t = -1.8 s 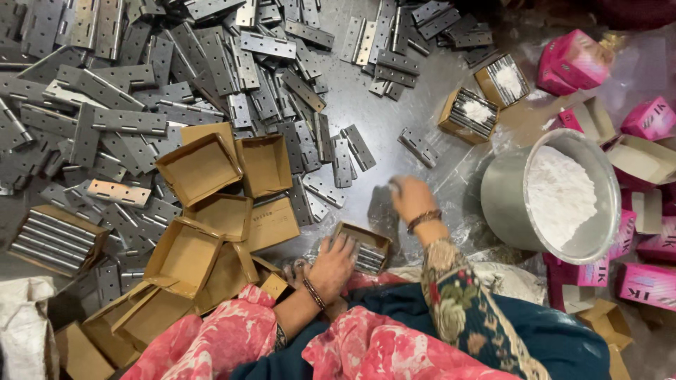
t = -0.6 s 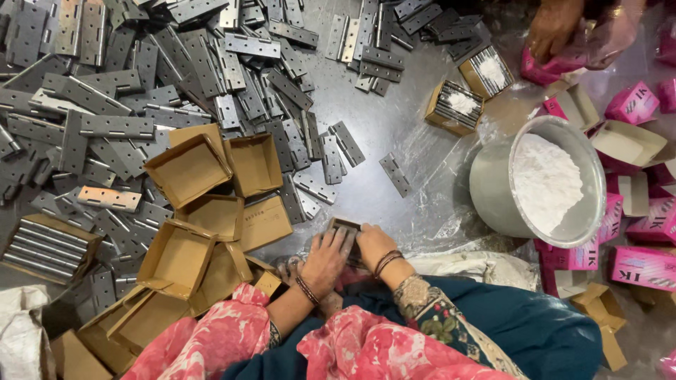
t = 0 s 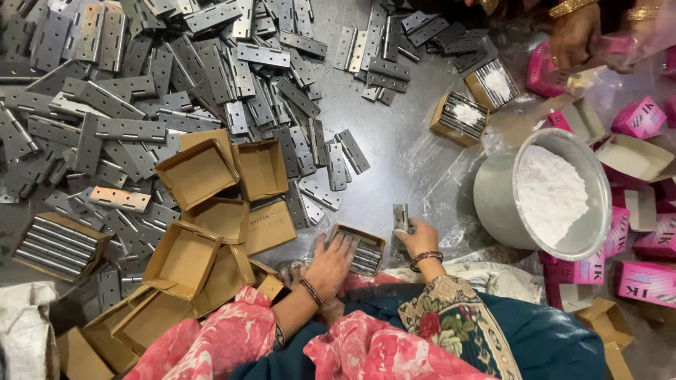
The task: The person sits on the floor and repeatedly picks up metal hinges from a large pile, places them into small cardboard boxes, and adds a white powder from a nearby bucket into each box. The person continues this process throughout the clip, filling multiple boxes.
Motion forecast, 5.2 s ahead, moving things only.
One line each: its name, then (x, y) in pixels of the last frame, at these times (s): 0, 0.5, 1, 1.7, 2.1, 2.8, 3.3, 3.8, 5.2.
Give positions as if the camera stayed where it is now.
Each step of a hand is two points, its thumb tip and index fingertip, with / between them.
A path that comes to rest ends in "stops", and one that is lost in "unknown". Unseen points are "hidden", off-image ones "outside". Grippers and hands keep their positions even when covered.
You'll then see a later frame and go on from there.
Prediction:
steel hinge: (401, 220) (343, 247) (345, 246) hidden hidden hidden hidden hidden hidden
steel hinge: (352, 151) (352, 151) (352, 151) (352, 151) (354, 154) (397, 217) (351, 235) (351, 233) hidden
steel hinge: (319, 194) (319, 194) (319, 194) (319, 194) (319, 194) (319, 194) (319, 194) (319, 194) (394, 200)
right hand: (395, 228)/(405, 217) (368, 247)/(365, 235) (367, 247)/(366, 234) (366, 248)/(366, 244) (368, 190)/(367, 184) (407, 230)/(407, 222) (372, 244)/(368, 233) (371, 241)/(368, 231) (404, 214)/(406, 203)

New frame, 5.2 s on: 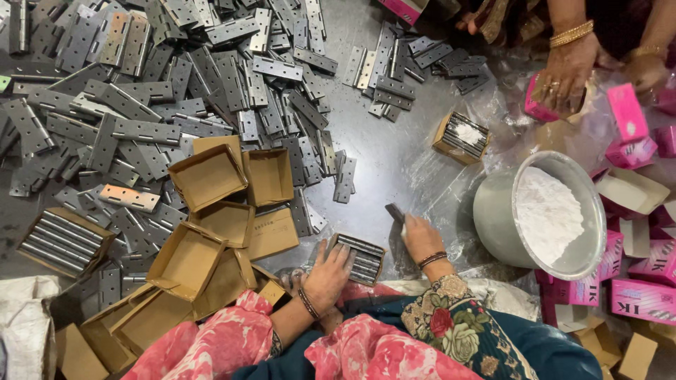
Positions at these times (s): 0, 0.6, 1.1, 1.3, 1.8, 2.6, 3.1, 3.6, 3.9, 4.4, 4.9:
small cardboard box of hinges: (356, 260) (358, 259) (353, 261) (354, 261) (356, 261) (352, 263) (352, 263) (346, 254) (378, 220) (489, 102) (489, 102)
small cardboard box of hinges: (66, 242) (66, 242) (66, 242) (66, 242) (66, 242) (58, 237) (25, 227) (209, 177) (326, 232) (353, 249) (359, 242)
steel hinge: (396, 214) (361, 245) hidden hidden hidden hidden hidden hidden hidden hidden hidden
left hand: (343, 275)/(351, 250) (344, 278)/(351, 251) (343, 248)/(334, 241) (342, 249)/(333, 235) (340, 244)/(335, 227) (83, 223)/(5, 246) (41, 216)/(13, 217) (240, 205)/(202, 142) (331, 260)/(336, 203) (351, 271)/(383, 246) (306, 222)/(312, 198)
right hand: (404, 229)/(407, 218) (385, 266)/(381, 253) (372, 259)/(373, 244) (374, 261)/(377, 243) (400, 240)/(403, 224) (486, 248)/(494, 245) (445, 231)/(448, 224) (335, 279)/(331, 245) (368, 236)/(365, 206) (500, 219)/(504, 210) (526, 215)/(534, 209)

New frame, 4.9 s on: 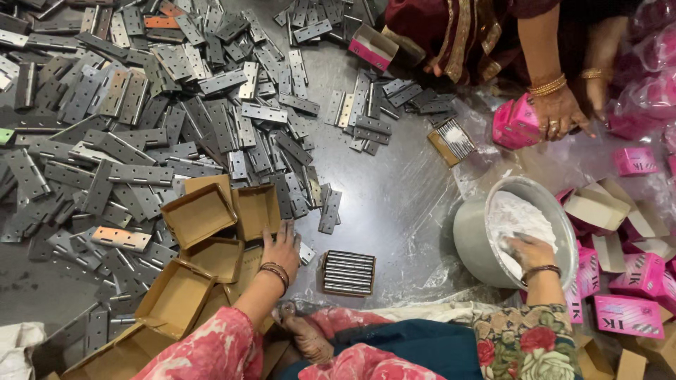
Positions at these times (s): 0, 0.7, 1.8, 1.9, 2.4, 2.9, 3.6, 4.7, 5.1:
small cardboard box of hinges: (348, 272) (342, 270) (439, 163) stops
small open cardboard box: hidden hidden outside outside outside (401, 260) (370, 263) (355, 251) hidden
empty brown cardboard box: (199, 215) (199, 215) (199, 215) (199, 215) (199, 215) (199, 215) (190, 218) (134, 215) hidden
right hand: (506, 237)/(513, 232) (353, 273)/(348, 253) (569, 297)/(587, 285) (569, 351)/(584, 346) outside (410, 284)/(412, 274) (369, 295)/(369, 284) (379, 142)/(387, 128) (366, 85)/(385, 74)

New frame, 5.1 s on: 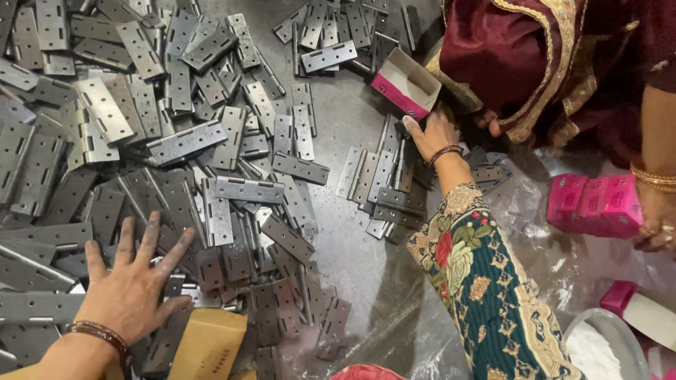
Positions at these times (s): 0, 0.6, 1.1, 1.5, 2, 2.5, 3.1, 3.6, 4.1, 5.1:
bunch of steel hinges: (396, 192) (380, 191) (412, 250) (401, 259) (401, 259) hidden hidden hidden hidden hidden
bunch of steel hinges: (460, 157) (460, 157) (460, 157) (435, 160) (444, 182) (437, 270) hidden hidden hidden hidden
steel hinge: hidden hidden hidden hidden (503, 185) (503, 185) (503, 196) (496, 221) (483, 230) hidden
right hand: (405, 121)/(433, 103) (357, 183)/(379, 151) (405, 238)/(416, 211) (462, 135)/(489, 135) (436, 184)/(450, 167) (413, 252)/(418, 232) (497, 187)/(514, 177) (495, 240)/(510, 223) (477, 244)/(485, 236) (498, 187)/(512, 190)

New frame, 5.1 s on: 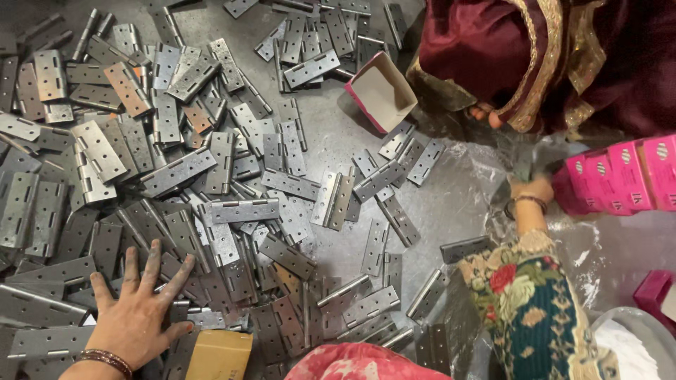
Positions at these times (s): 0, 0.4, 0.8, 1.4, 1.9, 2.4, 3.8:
bunch of steel hinges: (393, 172) (393, 172) (386, 186) (393, 304) (405, 342) (427, 373) (427, 373)
left hand: (192, 323)/(188, 260) (191, 328)/(192, 260) (191, 329)/(191, 259) (207, 347)/(219, 303) outside outside outside
right hand: (505, 170)/(521, 171) (460, 187)/(467, 177) (361, 170)/(386, 139) (425, 262)/(441, 228) (392, 341)/(410, 303) (433, 356)/(437, 329) outside

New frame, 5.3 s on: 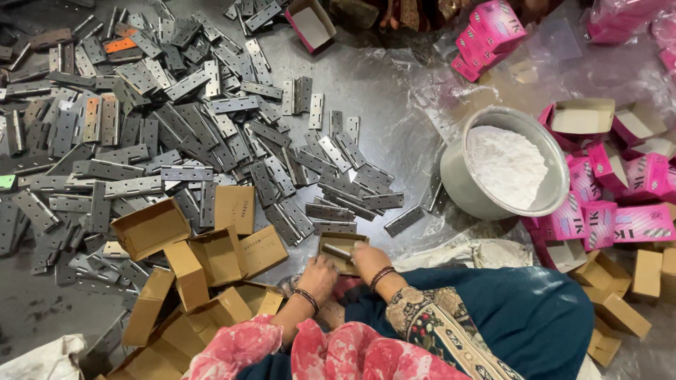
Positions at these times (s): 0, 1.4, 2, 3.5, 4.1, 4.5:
steel hinge: (338, 251) (330, 251) (352, 257) (349, 263) stops
steel hinge: (382, 201) (382, 201) (375, 187) (406, 200) (405, 210) (402, 199)
left hand: (332, 276)/(332, 272) (329, 275)/(328, 269) (341, 280)/(358, 256) (335, 272)/(338, 259) stops
right hand: (355, 257)/(357, 257) (347, 265)/(345, 259) (385, 205)/(379, 188) (402, 221)/(416, 199) (410, 218)/(419, 201) (402, 220)/(410, 195)

